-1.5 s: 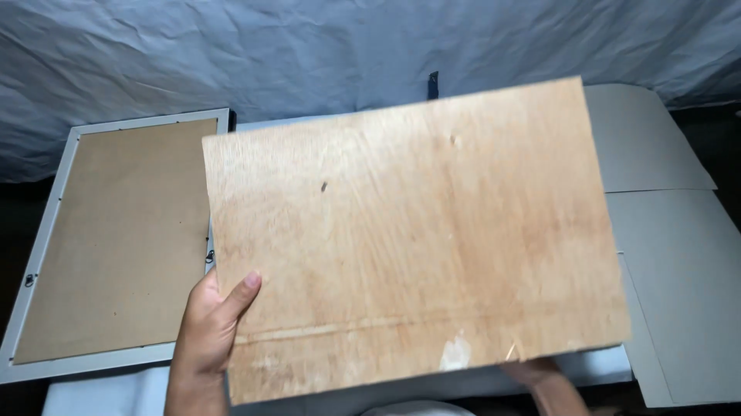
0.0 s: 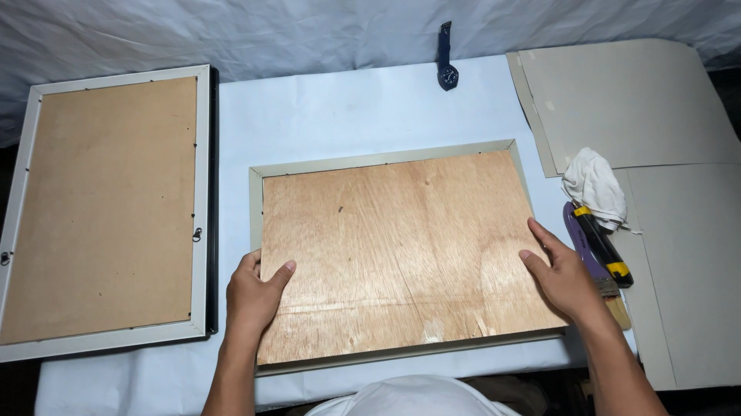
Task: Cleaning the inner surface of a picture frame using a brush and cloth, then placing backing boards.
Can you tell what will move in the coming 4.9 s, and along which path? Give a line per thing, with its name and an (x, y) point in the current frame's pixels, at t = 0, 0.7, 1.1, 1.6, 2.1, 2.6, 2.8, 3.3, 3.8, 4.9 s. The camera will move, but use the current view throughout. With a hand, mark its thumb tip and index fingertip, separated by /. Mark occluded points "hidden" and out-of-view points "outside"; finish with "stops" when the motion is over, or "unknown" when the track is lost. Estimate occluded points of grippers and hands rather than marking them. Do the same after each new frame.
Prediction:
left hand: (290, 265)/(265, 257) (289, 271)/(252, 253) (290, 273)/(257, 258) (287, 271)/(257, 254) (437, 224)/(411, 180) (446, 214)/(424, 180) (445, 213)/(424, 180) (510, 246)/(505, 212) (519, 265)/(517, 245) (525, 263)/(498, 205)
right hand: (524, 256)/(529, 221) (515, 261)/(541, 230) (513, 256)/(534, 231) (524, 257)/(535, 235) (515, 253)/(523, 232) (504, 211)/(519, 183) (477, 179)/(476, 158) (528, 269)/(530, 262) (530, 282)/(529, 271) (513, 209)/(515, 209)

